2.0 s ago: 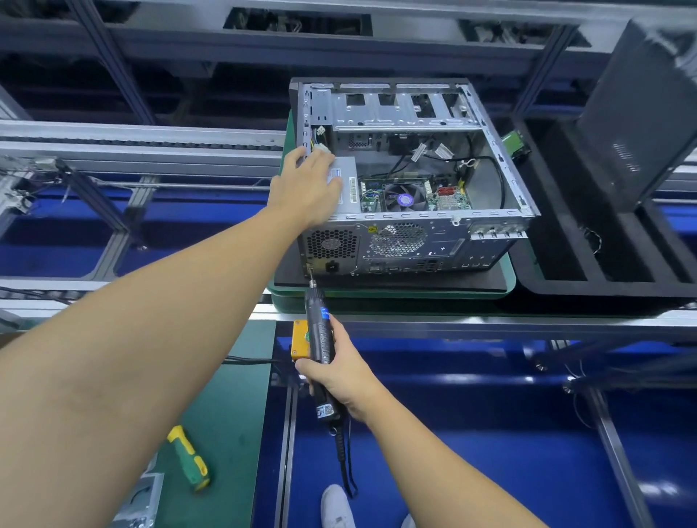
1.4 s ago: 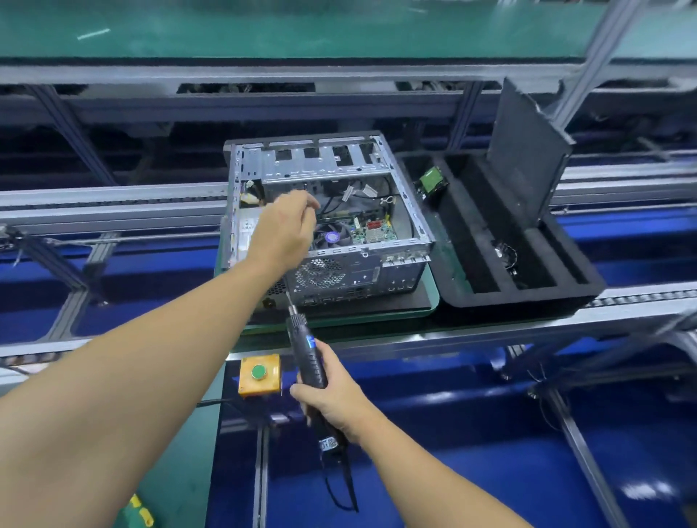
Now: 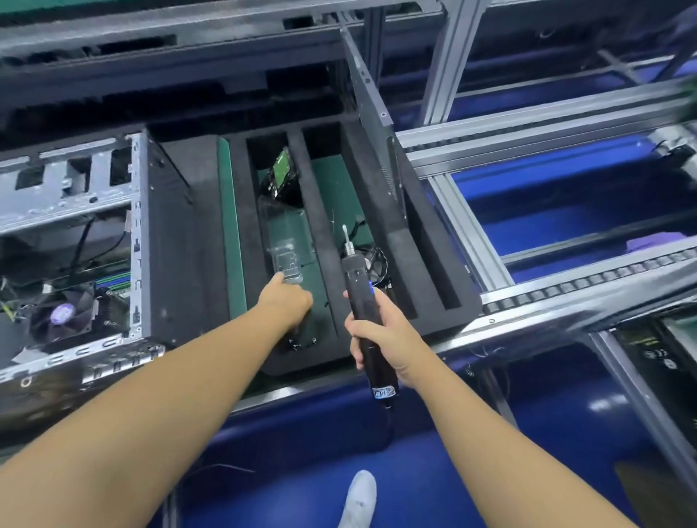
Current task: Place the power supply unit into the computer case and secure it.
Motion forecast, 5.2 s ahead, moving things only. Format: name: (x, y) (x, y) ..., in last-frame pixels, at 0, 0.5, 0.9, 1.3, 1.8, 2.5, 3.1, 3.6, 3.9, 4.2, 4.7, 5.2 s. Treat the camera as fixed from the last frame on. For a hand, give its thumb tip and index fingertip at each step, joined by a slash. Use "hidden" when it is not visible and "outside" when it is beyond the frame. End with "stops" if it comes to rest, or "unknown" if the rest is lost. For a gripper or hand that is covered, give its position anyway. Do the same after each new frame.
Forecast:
black electric screwdriver: (366, 318) (365, 309) (354, 317) (293, 382) outside outside outside outside outside outside outside outside
small screw: hidden hidden (318, 289) (244, 267) outside outside outside outside outside outside outside outside
left hand: (287, 312)/(292, 309) (297, 317)/(304, 315) (316, 283)/(312, 279) (230, 271)/(242, 266) outside outside outside outside outside outside outside outside
right hand: (345, 325)/(342, 300) (346, 317)/(342, 292) (331, 324)/(329, 297) (261, 402)/(264, 352) outside outside outside outside outside outside outside outside

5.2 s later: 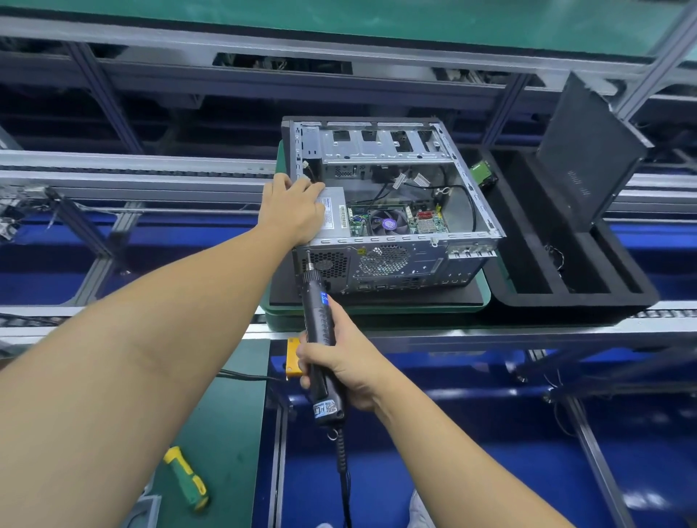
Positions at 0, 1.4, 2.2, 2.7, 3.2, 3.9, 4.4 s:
black electric screwdriver: (320, 343) (359, 349) (436, 262) (472, 181) (434, 179) (201, 354) (200, 406)
left hand: (316, 197)/(319, 182) (309, 253)/(327, 222) (323, 237)/(326, 215) (460, 161)/(460, 186) (442, 144)/(443, 158) (190, 324)/(202, 322) (201, 384)/(193, 391)
right hand: (295, 355)/(302, 297) (329, 359)/(341, 305) (413, 261)/(420, 229) (464, 171)/(464, 160) (422, 167)/(413, 161) (186, 350)/(177, 346) (204, 395)/(191, 393)

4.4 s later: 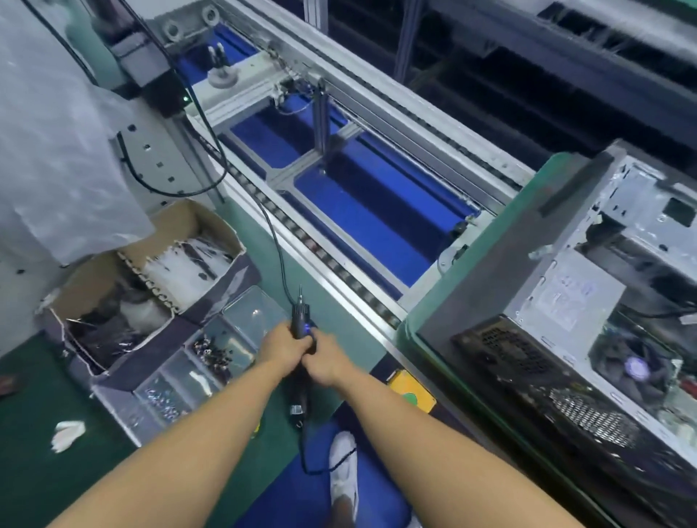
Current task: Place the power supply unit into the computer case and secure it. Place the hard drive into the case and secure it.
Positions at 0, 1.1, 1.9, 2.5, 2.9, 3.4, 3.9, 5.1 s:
left hand: (312, 341)/(304, 339) outside outside outside outside outside outside outside
right hand: (309, 358)/(301, 343) outside outside outside outside outside outside outside

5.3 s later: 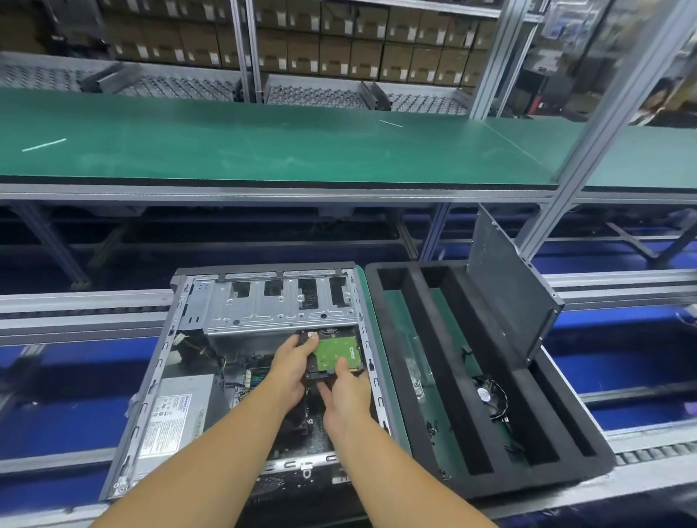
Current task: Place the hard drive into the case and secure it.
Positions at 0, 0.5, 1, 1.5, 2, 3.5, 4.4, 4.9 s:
hard drive with green circuit board: (333, 355) (334, 338) (329, 336) (329, 333) (329, 333) hidden hidden hidden
left hand: (319, 338)/(319, 342) (321, 351)/(310, 345) (314, 354)/(305, 350) (315, 362)/(321, 359) (414, 349)/(423, 345) outside outside (170, 396)/(206, 395)
right hand: (338, 362)/(345, 359) (329, 345)/(338, 343) (329, 338)/(339, 338) (319, 349)/(308, 348) (413, 352)/(404, 355) outside outside (70, 520)/(62, 465)

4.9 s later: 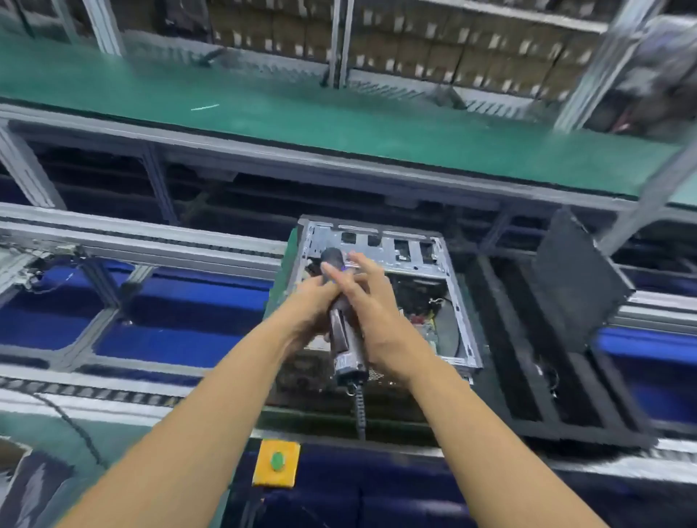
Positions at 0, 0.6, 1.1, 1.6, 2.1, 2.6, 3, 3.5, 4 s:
black electric screwdriver: (342, 318) (577, 293) (595, 324) (599, 336) (600, 344) (596, 334) (609, 276) (557, 220) (513, 224)
small screw: hidden hidden hidden hidden hidden hidden (512, 290) (450, 261) (427, 271)
left hand: (355, 271)/(370, 280) (546, 265)/(556, 281) (498, 355)/(493, 354) (476, 356)/(477, 356) (475, 363)/(473, 368) (490, 358)/(487, 358) (508, 290)/(505, 291) (448, 273)/(446, 268) (423, 280)/(428, 268)
right hand: (307, 321)/(311, 287) (540, 307)/(545, 283) (562, 332)/(564, 312) (569, 343)/(576, 326) (571, 351)/(575, 335) (565, 341)/(571, 325) (571, 283)/(591, 273) (523, 230)/(539, 218) (486, 236)/(501, 222)

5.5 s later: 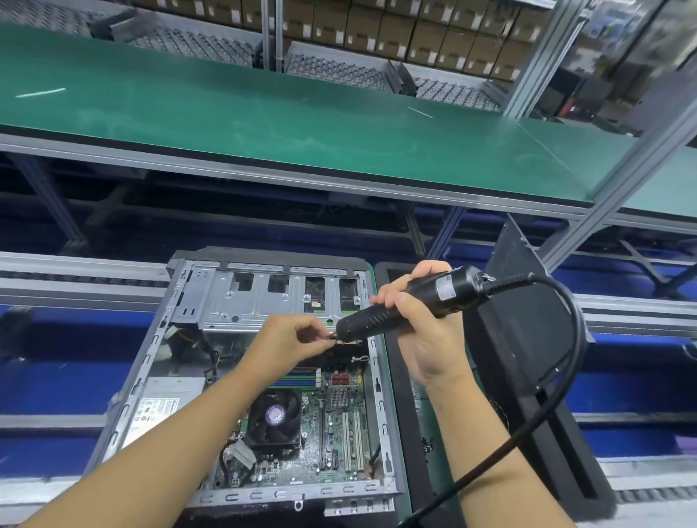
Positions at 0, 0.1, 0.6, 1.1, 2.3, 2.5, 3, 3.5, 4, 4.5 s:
black electric screwdriver: (412, 304) (410, 305) (412, 309) (426, 313) (420, 308) (422, 310) (393, 287) (389, 223) (381, 224) (357, 219)
small screw: (331, 336) (331, 337) (326, 337) (336, 336) (334, 339) (334, 337) (327, 325) (334, 303) (342, 277) (312, 275)
left hand: (331, 345)/(327, 343) (329, 344)/(324, 344) (321, 343)/(323, 343) (331, 342)/(335, 340) (324, 344)/(337, 345) (324, 340)/(336, 337) (324, 335)/(334, 331) (349, 299)/(350, 284) (319, 280)/(317, 277) (309, 310)/(305, 335)
right hand: (389, 298)/(410, 274) (389, 298)/(408, 276) (389, 303)/(411, 279) (407, 306)/(427, 284) (398, 307)/(417, 281) (401, 307)/(419, 281) (374, 271)/(382, 250) (364, 209)/(376, 205) (358, 213)/(366, 202) (338, 207)/(345, 194)

